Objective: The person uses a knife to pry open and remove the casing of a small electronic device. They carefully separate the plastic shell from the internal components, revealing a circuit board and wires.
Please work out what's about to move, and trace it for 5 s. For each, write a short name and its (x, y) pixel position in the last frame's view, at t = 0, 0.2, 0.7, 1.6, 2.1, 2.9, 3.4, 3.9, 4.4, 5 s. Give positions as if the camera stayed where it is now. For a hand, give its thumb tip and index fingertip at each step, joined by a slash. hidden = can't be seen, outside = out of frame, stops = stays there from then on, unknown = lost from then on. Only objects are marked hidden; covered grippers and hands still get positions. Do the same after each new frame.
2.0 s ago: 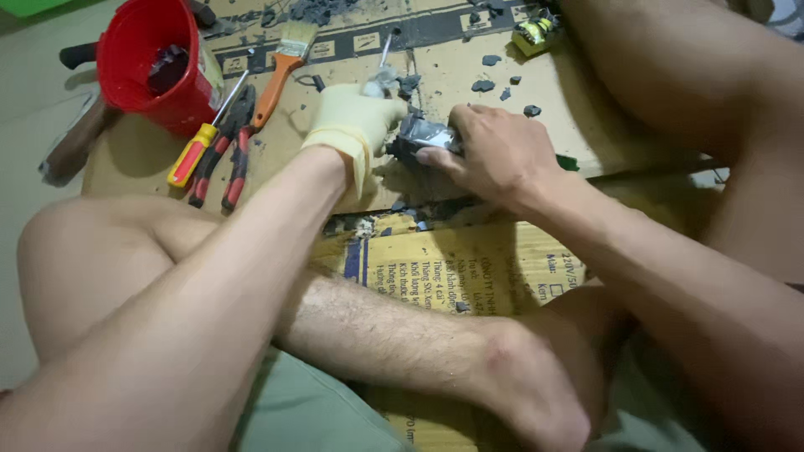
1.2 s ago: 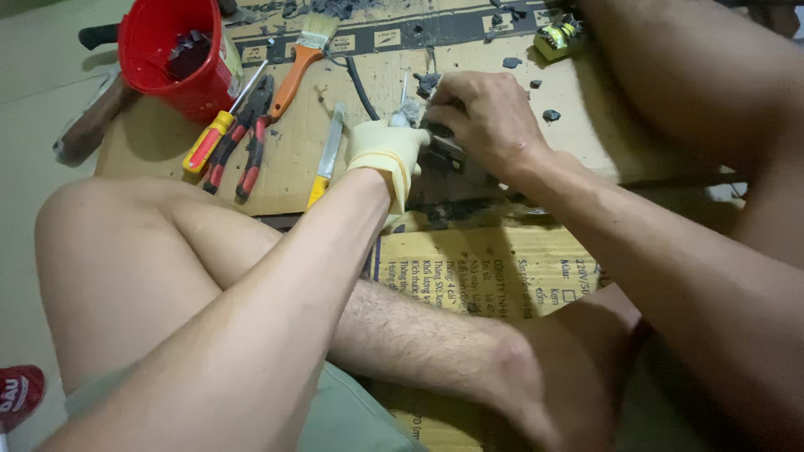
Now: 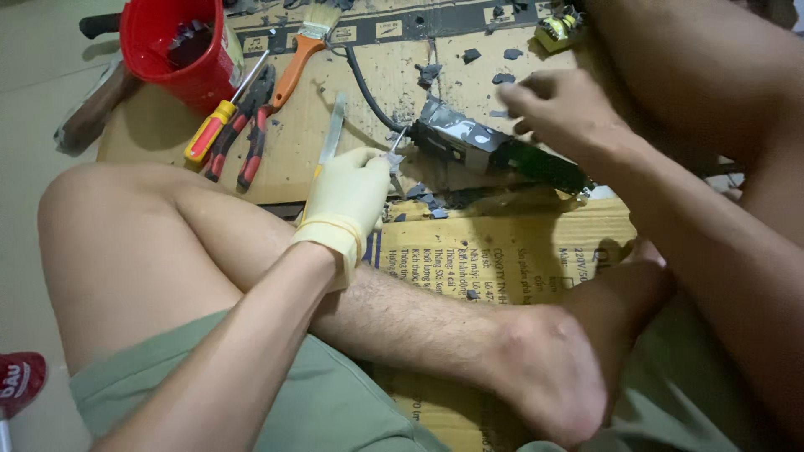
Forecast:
circuit board device with black cable: (487, 147) (461, 132) (450, 130) (448, 116) (444, 125) (451, 141) (432, 135) (428, 166) (458, 142) (487, 161)
small screwdriver with cloth-wrapped handle: (393, 153) (388, 134) (416, 122) hidden hidden (434, 134) (402, 133) (374, 132) (391, 128) (401, 175)
left hand: (377, 162)/(393, 168) (389, 147)/(382, 162) (411, 124)/(420, 121) (426, 125)/(419, 128) (392, 117)/(391, 114) (406, 106)/(393, 123) (375, 130)/(364, 143) (405, 166)/(380, 170) (396, 136)/(393, 178) (387, 143)/(398, 195)
right hand: (499, 91)/(505, 107) (456, 138)/(480, 135) (452, 149)/(479, 148) (455, 150)/(473, 151) (452, 145)/(475, 150) (447, 163)/(474, 155) (428, 147)/(454, 139) (421, 195)/(446, 137) (446, 162)/(472, 119) (394, 173)/(399, 188)

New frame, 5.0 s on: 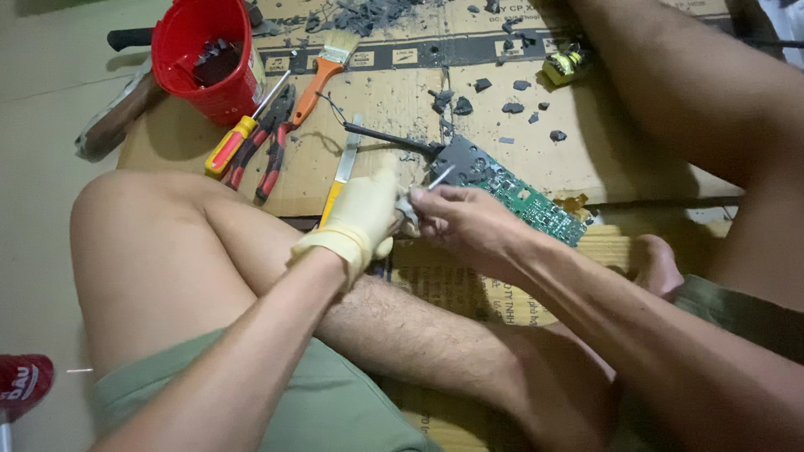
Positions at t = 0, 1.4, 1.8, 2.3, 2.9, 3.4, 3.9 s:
circuit board device with black cable: (500, 188) (485, 142) (495, 135) (499, 134) (505, 134) (513, 131) (599, 200)
small screwdriver with cloth-wrapped handle: (417, 197) (427, 159) hidden hidden hidden hidden hidden
left hand: (405, 167)/(411, 216) (420, 173)/(438, 158) (457, 148)/(460, 142) (466, 139)/(464, 147) (475, 129)/(478, 137) (480, 138)/(485, 144) (489, 133)/(492, 141)
right hand: (413, 195)/(415, 210) (492, 134)/(514, 145) (487, 133)/(516, 152) (487, 138)/(512, 149) (515, 152)/(514, 157) stops

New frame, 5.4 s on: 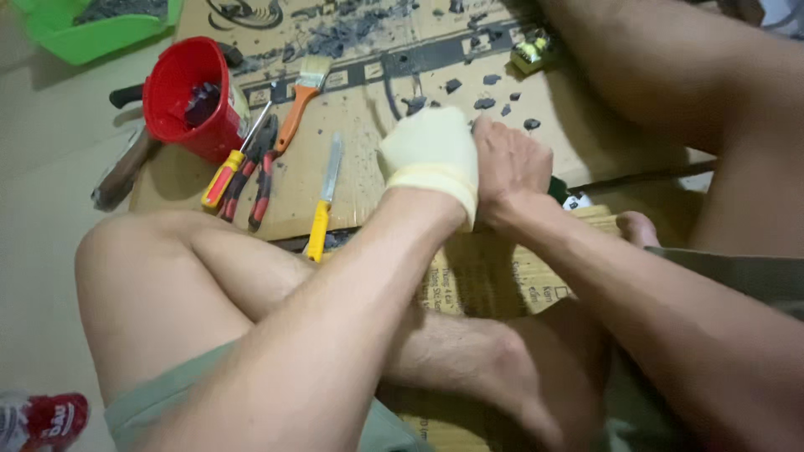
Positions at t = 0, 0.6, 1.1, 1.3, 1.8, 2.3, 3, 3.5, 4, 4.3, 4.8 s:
circuit board device with black cable: (557, 190) (465, 128) (466, 143) (472, 137) (469, 149) (490, 153) (479, 136) (457, 162) (457, 162) (460, 155) (459, 163)
small screwdriver with cloth-wrapped handle: hidden hidden hidden hidden hidden (451, 160) (427, 158) (413, 150) (405, 118) (414, 137) (426, 163)
left hand: (457, 151)/(459, 157) (443, 145)/(444, 152) (428, 164)/(436, 173) (444, 162)/(452, 172) (432, 159)/(442, 165) (443, 171)/(453, 167) (425, 162)/(424, 171) (386, 160)/(384, 173) (394, 112)/(385, 114) (421, 143)/(422, 132) (427, 168)/(426, 185)
right hand: (485, 137)/(482, 148) (474, 151)/(488, 150) (478, 165)/(491, 160) (479, 165)/(495, 160) (489, 159)/(495, 168) (503, 154)/(513, 153) (465, 161)/(505, 127) (449, 184)/(472, 144) (446, 185)/(467, 149) (442, 175)/(463, 142) (451, 179)/(470, 144)

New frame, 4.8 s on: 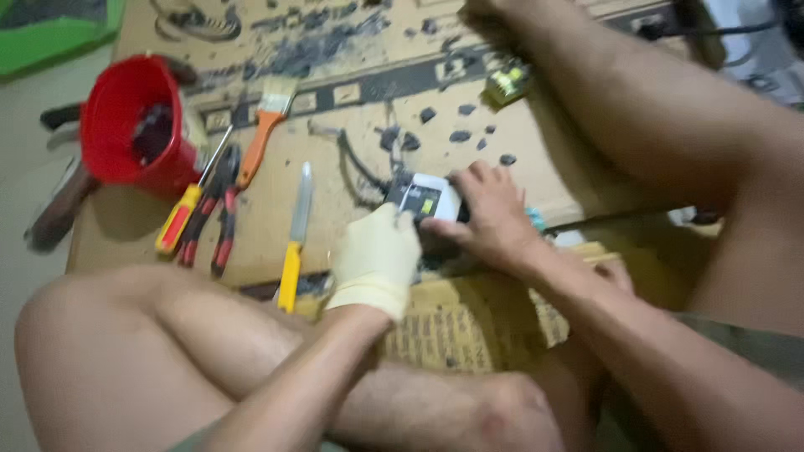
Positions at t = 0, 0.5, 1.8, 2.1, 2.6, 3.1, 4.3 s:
small screwdriver with cloth-wrapped handle: (402, 207) (405, 195) (387, 179) (385, 170) (387, 182) (390, 193) (397, 183)
left hand: (403, 214)/(402, 228) (395, 199)/(388, 211) (377, 168)/(365, 171) (395, 134)/(384, 149) (392, 199)/(386, 205) (387, 199)/(393, 198) (384, 212)/(379, 193)

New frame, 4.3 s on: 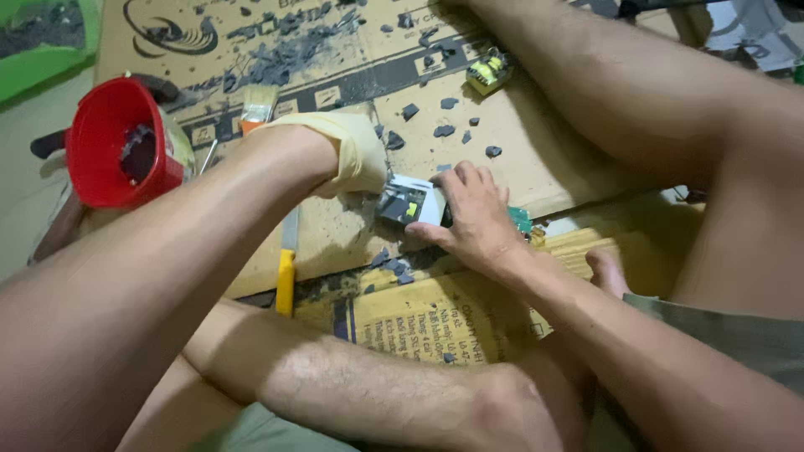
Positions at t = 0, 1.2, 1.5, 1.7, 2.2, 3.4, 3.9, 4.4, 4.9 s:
circuit board device with black cable: (425, 206) (425, 206) (421, 206) (419, 207) (420, 208) (421, 208) (420, 210) (422, 206) (520, 229)
small screwdriver with cloth-wrapped handle: (381, 188) hidden hidden (393, 215) (372, 208) (371, 199) (370, 195) hidden hidden
left hand: (370, 219)/(364, 199) (399, 178)/(393, 175) (387, 222)/(386, 230) (391, 225)/(390, 230) (365, 218)/(376, 203) (362, 205)/(368, 202) (371, 208)/(356, 232) (371, 193)/(357, 201) (429, 205)/(424, 214)

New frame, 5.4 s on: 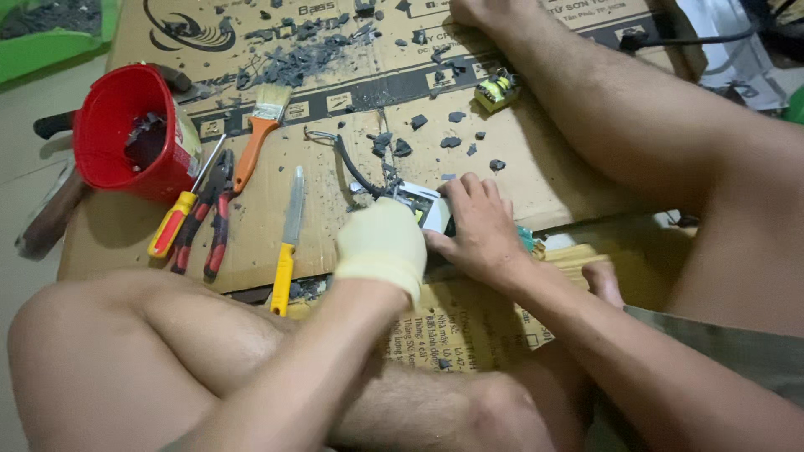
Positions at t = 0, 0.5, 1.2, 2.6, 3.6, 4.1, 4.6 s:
circuit board device with black cable: (430, 210) (520, 236) (418, 222) (423, 210) (427, 225) (432, 240) (450, 226)
small screwdriver with cloth-wrapped handle: hidden hidden (344, 224) (366, 253) (354, 257) (356, 252) (354, 232)
left hand: (407, 224)/(392, 224) (424, 211)/(420, 214) (340, 235)/(344, 225) (355, 261)/(367, 257) (352, 264)/(356, 277) (354, 260)/(360, 272) (340, 250)/(358, 249)
right hand: (426, 237)/(442, 197) (426, 241)/(441, 199) (421, 254)/(435, 205) (419, 216)/(440, 195) (410, 227)/(422, 199) (420, 242)/(419, 216) (452, 222)/(432, 218)

